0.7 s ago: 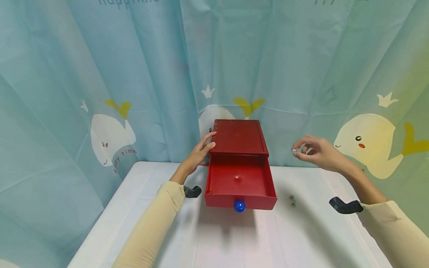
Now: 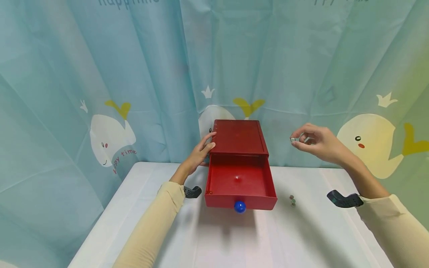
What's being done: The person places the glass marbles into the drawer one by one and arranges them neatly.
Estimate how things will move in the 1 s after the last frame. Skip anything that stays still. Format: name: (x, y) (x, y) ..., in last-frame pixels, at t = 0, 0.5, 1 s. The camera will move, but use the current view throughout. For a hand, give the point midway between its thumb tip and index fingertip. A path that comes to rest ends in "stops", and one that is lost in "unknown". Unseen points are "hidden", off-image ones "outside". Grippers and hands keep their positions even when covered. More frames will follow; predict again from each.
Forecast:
glass marble: (293, 139) (282, 140) (263, 146)
right hand: (294, 144) (283, 144) (264, 149)

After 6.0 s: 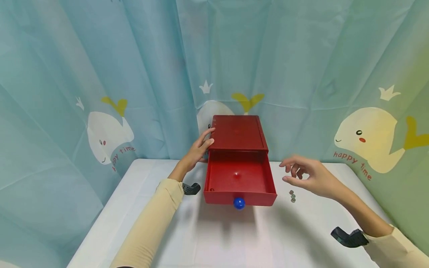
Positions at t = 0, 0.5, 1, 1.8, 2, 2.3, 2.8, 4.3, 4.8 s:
glass marble: (293, 200) (293, 200) hidden hidden hidden hidden (295, 201) (297, 194) (298, 178)
right hand: (283, 176) (289, 188) (291, 196) (296, 202) (296, 202) (295, 201) (295, 203) (300, 195) (299, 181)

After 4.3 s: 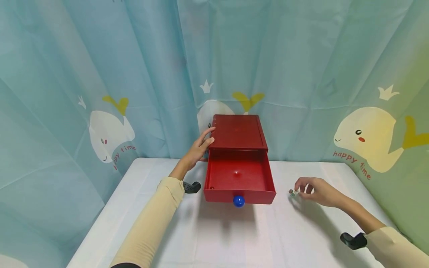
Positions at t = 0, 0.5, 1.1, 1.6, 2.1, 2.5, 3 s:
glass marble: (296, 192) (297, 176) (301, 152) (303, 138) (294, 138) (278, 140) (256, 148)
right hand: (299, 194) (298, 180) (304, 156) (306, 143) (297, 143) (280, 143) (258, 150)

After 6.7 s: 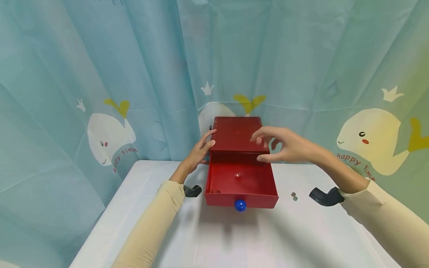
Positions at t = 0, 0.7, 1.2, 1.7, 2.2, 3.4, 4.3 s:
right hand: (256, 152) (276, 159) (290, 170) (294, 181) (298, 188) (296, 199) (296, 200)

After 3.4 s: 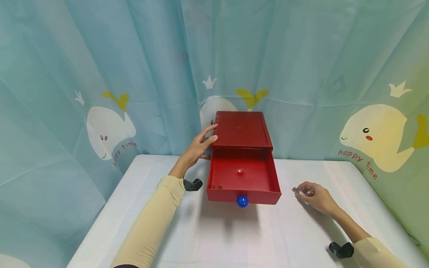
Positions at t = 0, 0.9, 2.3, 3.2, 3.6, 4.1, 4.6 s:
glass marble: (297, 193) (297, 193) (303, 181) (304, 160) (308, 148) (310, 140) (302, 138)
right hand: (297, 195) (298, 196) (303, 183) (305, 163) (310, 151) (312, 143) (304, 141)

